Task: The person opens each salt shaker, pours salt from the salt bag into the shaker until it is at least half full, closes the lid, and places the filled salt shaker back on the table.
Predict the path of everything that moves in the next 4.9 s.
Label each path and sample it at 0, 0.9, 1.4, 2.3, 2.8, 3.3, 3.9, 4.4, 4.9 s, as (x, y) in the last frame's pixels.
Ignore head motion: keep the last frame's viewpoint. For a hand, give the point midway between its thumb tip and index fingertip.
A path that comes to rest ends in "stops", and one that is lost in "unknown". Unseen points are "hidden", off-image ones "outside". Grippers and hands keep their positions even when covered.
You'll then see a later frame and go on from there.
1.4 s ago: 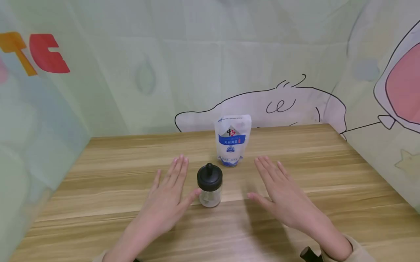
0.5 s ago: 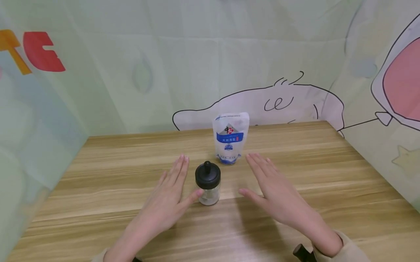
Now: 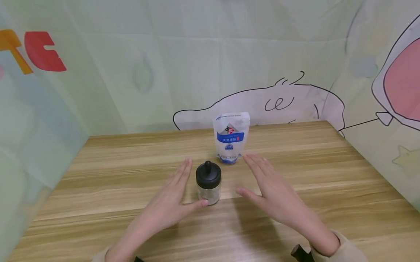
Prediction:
left hand: (192, 179) (194, 178) (196, 176) (200, 176) (202, 175) (202, 175) (202, 175) (203, 177) (205, 179)
right hand: (232, 171) (225, 171) (222, 173) (214, 173) (208, 172) (203, 172) (199, 172) (196, 171) (196, 172)

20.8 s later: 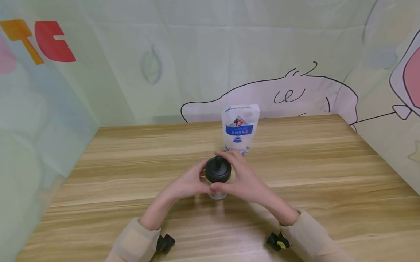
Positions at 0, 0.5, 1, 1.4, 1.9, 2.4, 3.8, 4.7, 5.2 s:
black salt shaker lid: (218, 170) (218, 169) (218, 169) (219, 170) (219, 170) (219, 169) (222, 167) (229, 166) (233, 168)
right hand: (206, 168) (206, 166) (206, 167) (205, 167) (207, 168) (207, 166) (211, 166) (218, 166) (222, 167)

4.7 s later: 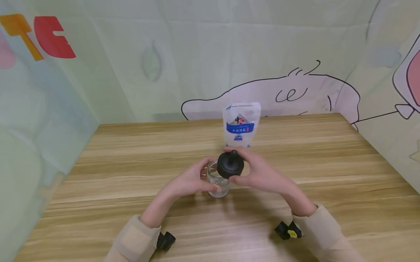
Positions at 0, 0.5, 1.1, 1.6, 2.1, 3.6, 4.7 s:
black salt shaker lid: (230, 164) (234, 166) (239, 167) (243, 166) (246, 166) (250, 172) (250, 174)
right hand: (219, 164) (222, 165) (228, 167) (232, 166) (235, 166) (239, 172) (239, 175)

